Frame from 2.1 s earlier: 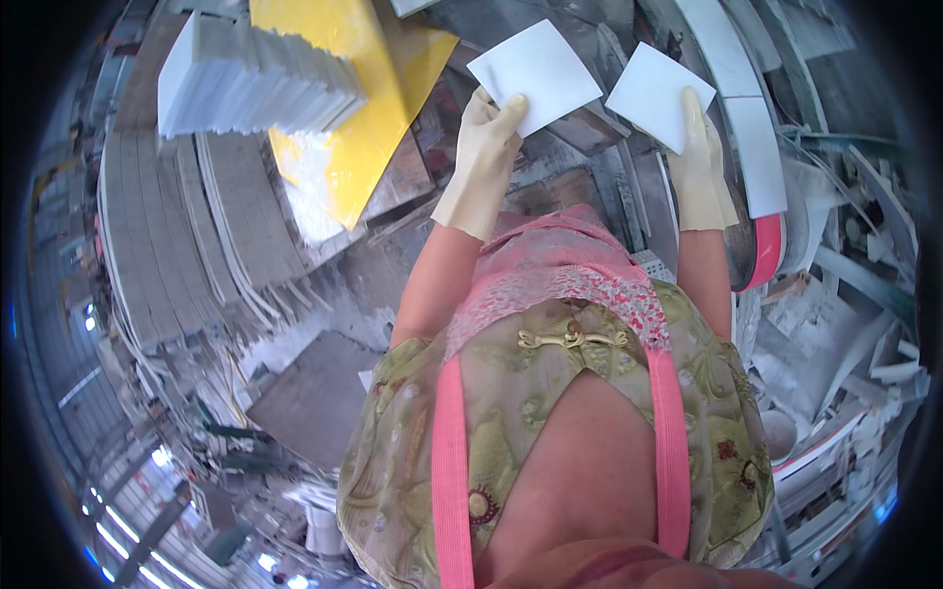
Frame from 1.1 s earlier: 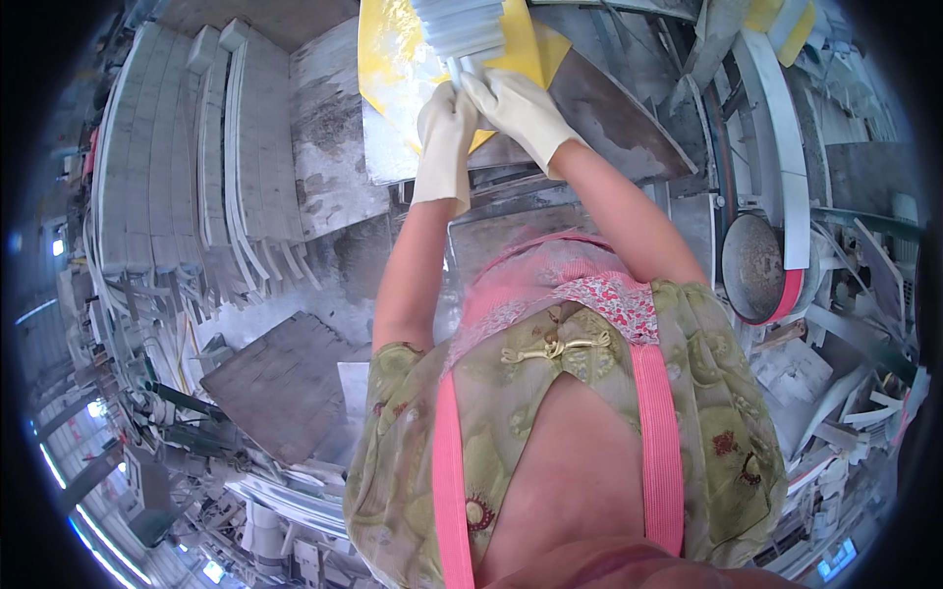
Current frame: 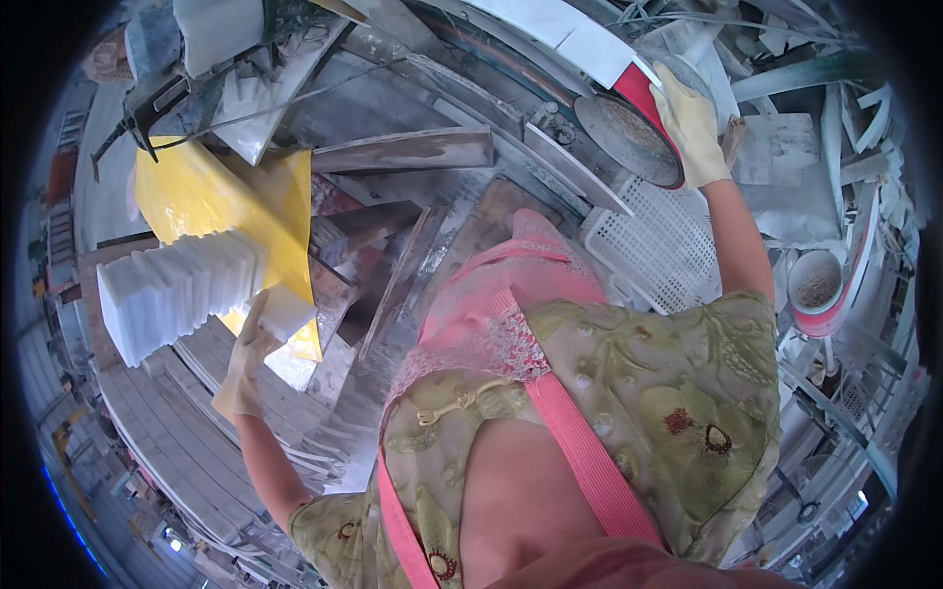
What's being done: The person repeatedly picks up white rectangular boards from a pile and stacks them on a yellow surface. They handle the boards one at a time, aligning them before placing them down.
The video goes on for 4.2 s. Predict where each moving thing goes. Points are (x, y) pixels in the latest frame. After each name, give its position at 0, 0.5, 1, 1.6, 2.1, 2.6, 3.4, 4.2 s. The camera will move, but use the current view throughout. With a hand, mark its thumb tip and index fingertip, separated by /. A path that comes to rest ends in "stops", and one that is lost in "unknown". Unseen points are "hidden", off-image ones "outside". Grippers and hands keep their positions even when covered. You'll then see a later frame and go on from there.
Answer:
stack of white square tiles: (280, 314) (275, 303) (266, 327) (282, 309) (286, 314) (279, 322) (281, 319) (283, 314)
white square tiles: (600, 53) (586, 51) (607, 39) (289, 302) hidden hidden hidden hidden
white square tiles: hidden hidden hidden hidden (562, 32) (562, 32) (527, 13) (302, 239)
left hand: (267, 328)/(268, 294) (265, 313)/(262, 294) (261, 332)/(270, 337) (265, 304)/(277, 298) (272, 312)/(267, 313) (270, 320)/(259, 321) (269, 311)/(263, 311) (266, 313)/(289, 315)
right hand: (647, 88)/(650, 61) (613, 82)/(606, 45) (606, 43)/(613, 29) (275, 317)/(286, 295) (567, 58)/(560, 39) (604, 56)/(587, 19) (550, 30)/(530, 3) (312, 218)/(312, 214)

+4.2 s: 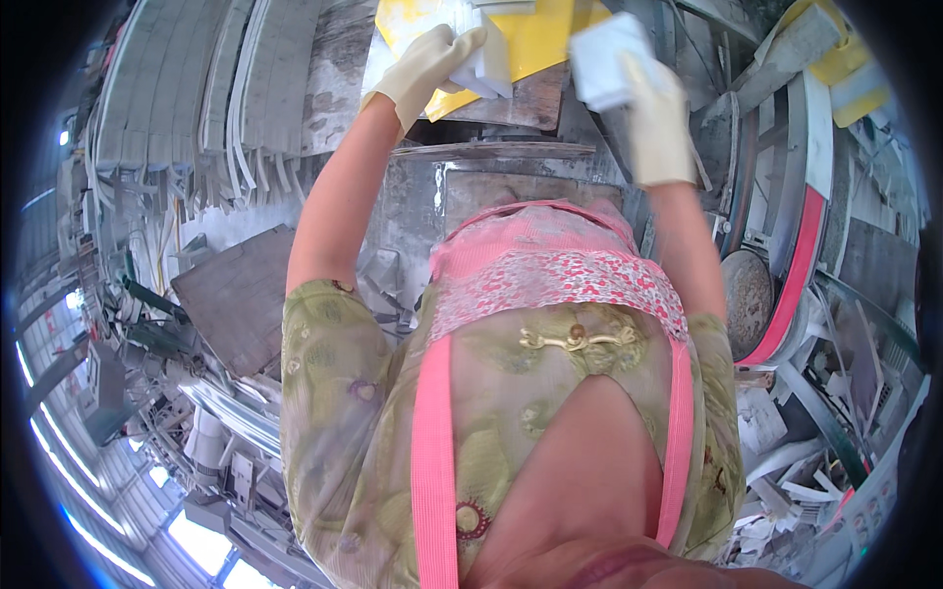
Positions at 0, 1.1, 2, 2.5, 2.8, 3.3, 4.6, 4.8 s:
stack of white square tiles: (479, 53) (444, 66) (458, 56) (469, 54) (469, 53) (496, 53) (487, 57) (481, 57)
white square tiles: hidden (805, 175) (791, 214) (798, 194) (808, 183) (632, 60) hidden hidden
left hand: (488, 34)/(467, 59) (448, 48)/(394, 35) (462, 31)/(432, 18) (478, 35)/(443, 21) (479, 40)/(448, 22) (502, 34)/(464, 38) (510, 51)/(445, 33) (512, 51)/(446, 32)
right hand: (634, 68)/(622, 61) (793, 105)/(809, 103) (784, 246)/(801, 217) (794, 215)/(814, 190) (802, 207)/(814, 180) (653, 66)/(642, 59) (517, 104)/(510, 27) (513, 107)/(512, 28)

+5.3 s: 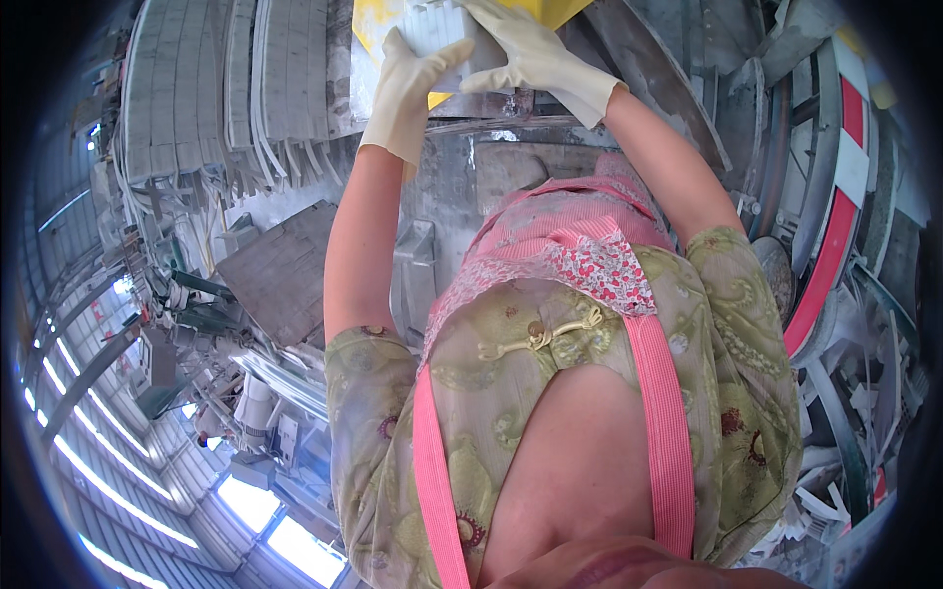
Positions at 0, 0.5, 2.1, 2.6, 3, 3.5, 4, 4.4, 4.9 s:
stack of white square tiles: (446, 40) (454, 51) (467, 43) (456, 43) (451, 40) (450, 50) (442, 53) stops
white square tile: (852, 169) (852, 169) (852, 169) (852, 169) (852, 169) (852, 169) (850, 232) (857, 254) (857, 254)
left hand: (473, 41)/(423, 27) (472, 43)/(422, 28) (485, 32)/(438, 19) (464, 38)/(424, 28) (466, 45)/(434, 30) (440, 43)/(414, 22) (427, 43)/(403, 25) stops
right hand: (463, 92)/outside (501, 99)/(485, 6) unknown

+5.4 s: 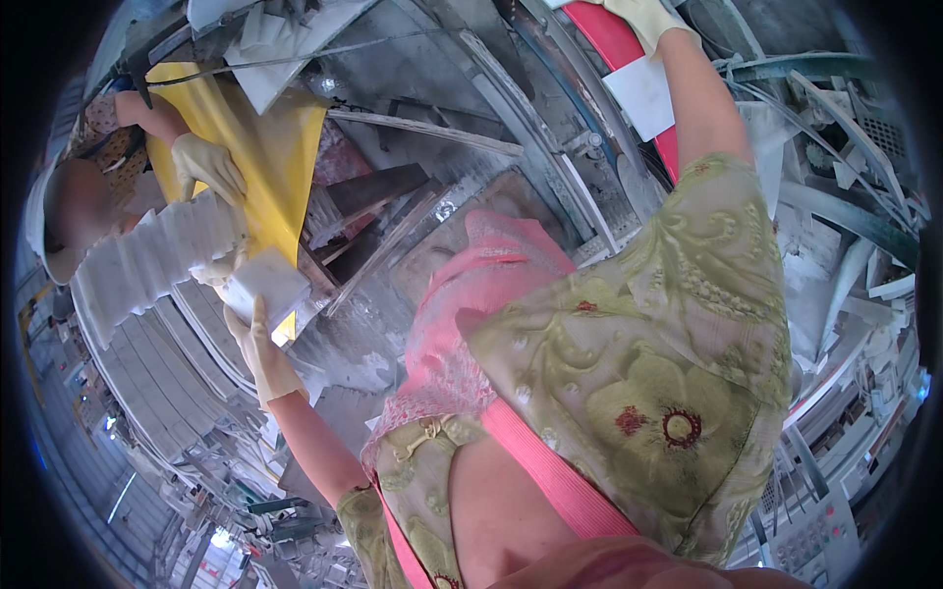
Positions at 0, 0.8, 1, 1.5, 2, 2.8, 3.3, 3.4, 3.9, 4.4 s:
stack of white square tiles: (265, 289) (266, 285) (266, 286) (276, 272) (270, 286) (271, 285) (271, 289) (271, 289) (267, 294) (253, 298)
white square tile: (642, 97) (678, 114) (659, 124) (492, 132) (216, 379) (258, 297) (279, 284) hidden hidden hidden
left hand: (258, 295)/(233, 296) (257, 289)/(230, 293) (255, 292)/(231, 291) (270, 270)/(244, 273) (277, 278)/(240, 293) (277, 280)/(238, 299) (273, 294)/(236, 301) (271, 295)/(236, 301) (272, 296)/(240, 304) (270, 297)/(217, 295)
right hand: outside (648, 113)/(617, 82) (688, 146)/(666, 96) (580, 119)/(552, 79) (277, 272)/(232, 299) (281, 285)/(276, 243) (296, 239)/(275, 236) (298, 244)/(273, 242) (320, 299)/(258, 248) (292, 323)/(253, 254)

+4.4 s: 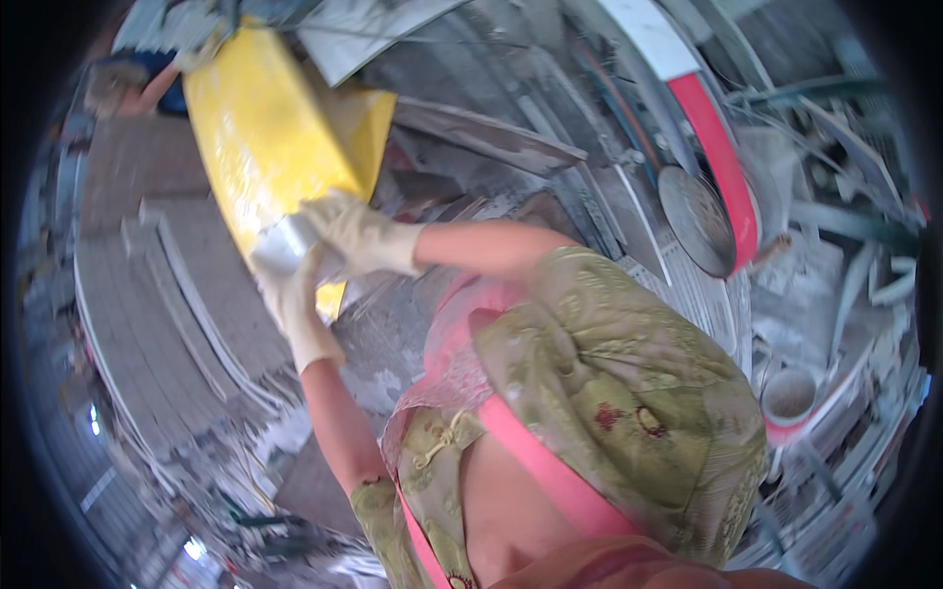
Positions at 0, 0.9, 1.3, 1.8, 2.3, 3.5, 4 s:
stack of white square tiles: (299, 247) (300, 252) (298, 257) (300, 251) (309, 240) (314, 207) (314, 224)
white square tiles: (662, 49) (655, 48) (638, 21) outside (382, 166) hidden hidden
left hand: (321, 245)/(257, 242) (302, 244)/(259, 253) (301, 255)/(257, 260) (308, 251)/(273, 243) (321, 230)/(280, 239) (322, 210)/(270, 245) (323, 217)/(280, 239)
right hand: (335, 281)/(310, 201) (659, 73)/(658, 44) (642, 52)/(631, 13) (638, 22)/outside (398, 135)/(396, 138) (359, 217)/(346, 206) (341, 214)/(340, 199)

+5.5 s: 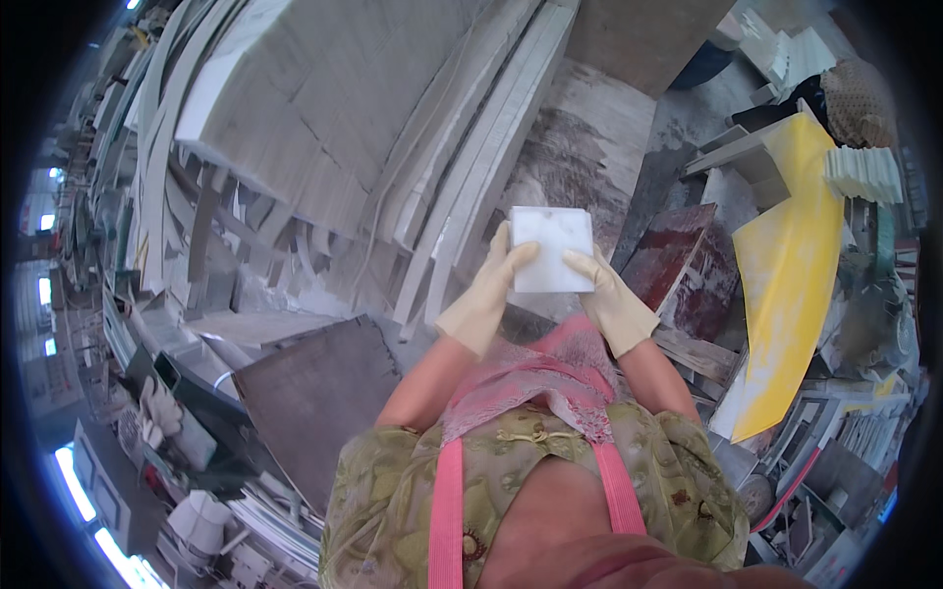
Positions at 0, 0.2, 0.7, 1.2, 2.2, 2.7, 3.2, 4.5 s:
stack of white square tiles: (551, 249) (523, 196) (530, 37) outside outside outside outside (510, 0)
left hand: (540, 251)/(531, 227) (499, 195)/(510, 178) (515, 35)/(534, 42) (504, 2)/(522, 13) (486, 15)/(478, 13) (477, 1)/(481, 5) (492, 38)/(483, 31) (499, 50)/(489, 37)
right hand: (576, 264)/(566, 237) (538, 194)/(527, 165) (528, 31)/(538, 11) outside outside outside outside/(541, 0) outside

